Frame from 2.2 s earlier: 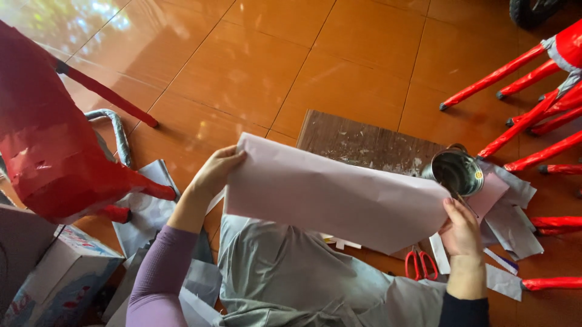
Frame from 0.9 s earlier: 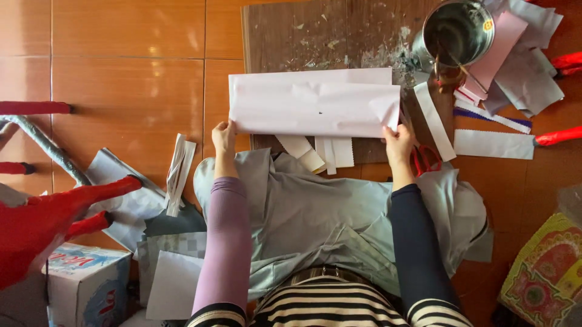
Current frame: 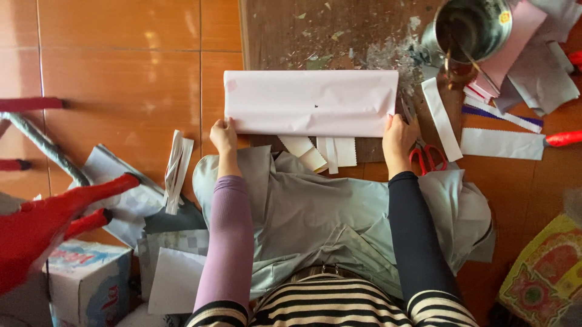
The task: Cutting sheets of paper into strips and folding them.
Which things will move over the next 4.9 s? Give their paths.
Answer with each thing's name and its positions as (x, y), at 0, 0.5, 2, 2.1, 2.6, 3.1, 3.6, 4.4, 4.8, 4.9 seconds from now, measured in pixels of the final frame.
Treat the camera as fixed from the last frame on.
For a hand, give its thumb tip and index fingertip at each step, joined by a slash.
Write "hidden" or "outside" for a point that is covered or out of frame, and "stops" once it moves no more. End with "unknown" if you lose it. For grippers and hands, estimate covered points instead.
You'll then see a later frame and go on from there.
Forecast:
left hand: (230, 116)/(230, 128) (236, 121)/(234, 129) (323, 120)/(314, 99) (322, 120)/(313, 99) (322, 120)/(315, 98) (323, 121)/(314, 99) (327, 136)/(315, 100) (318, 148)/(317, 105) stops
right hand: (388, 115)/(391, 123) (391, 117)/(397, 124) (389, 117)/(393, 125) (388, 117)/(393, 125) (390, 116)/(395, 125) (390, 115)/(394, 126) (392, 117)/(395, 127) (395, 117)/(398, 128) (377, 122)/(379, 120) (338, 140)/(337, 135)

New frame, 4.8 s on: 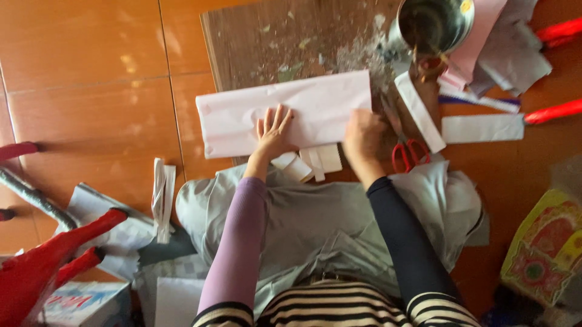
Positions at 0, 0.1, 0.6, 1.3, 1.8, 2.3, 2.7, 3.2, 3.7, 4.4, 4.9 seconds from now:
large folded pale pink paper sheet: (285, 114) (287, 113) (286, 112) (284, 112) (284, 107) (275, 110) (274, 109) (276, 108) (280, 103) (278, 107) (281, 108)
left hand: (297, 151)/(289, 111) (297, 150)/(290, 111) (297, 152)/(289, 109) (296, 149)/(288, 109) (298, 96)/(284, 75) (221, 96)/(199, 87) (278, 120)/(265, 99) (244, 123)/(215, 122) (247, 129)/(213, 119) (161, 184)/(162, 184) (259, 127)/(255, 123)
right hand: (351, 118)/(352, 115) (315, 141)/(313, 136) (349, 142)/(366, 126) (325, 89)/(332, 69) (331, 82)/(342, 61) (327, 84)/(338, 62) (327, 83)/(338, 61) (331, 81)/(343, 59) (291, 142)/(287, 117) stops

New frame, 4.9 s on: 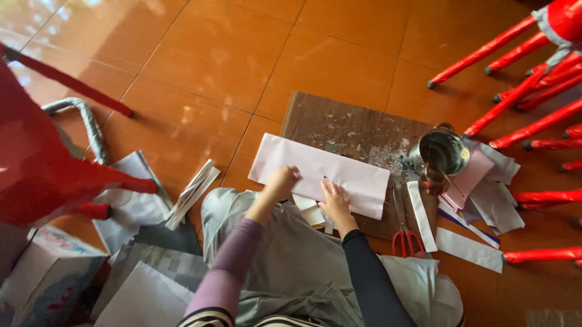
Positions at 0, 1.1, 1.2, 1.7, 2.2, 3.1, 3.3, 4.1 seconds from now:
large folded pale pink paper sheet: (319, 175) (329, 176) (327, 177) (312, 162) (319, 171) (342, 144) (338, 148) (332, 152)
left hand: (301, 179)/(298, 176) (322, 178)/(331, 184) (319, 176)/(329, 179) (307, 165)/(320, 168) (315, 169)/(331, 173) (309, 161)/(315, 160) (307, 159)/(313, 155) (311, 172)/(313, 171)
right hand: (318, 206)/(322, 181) (332, 195)/(328, 184) (332, 197)/(328, 185) (382, 206)/(382, 193) (352, 181)/(347, 168) (371, 180)/(367, 184) (369, 184)/(365, 187) (385, 177)/(389, 166)

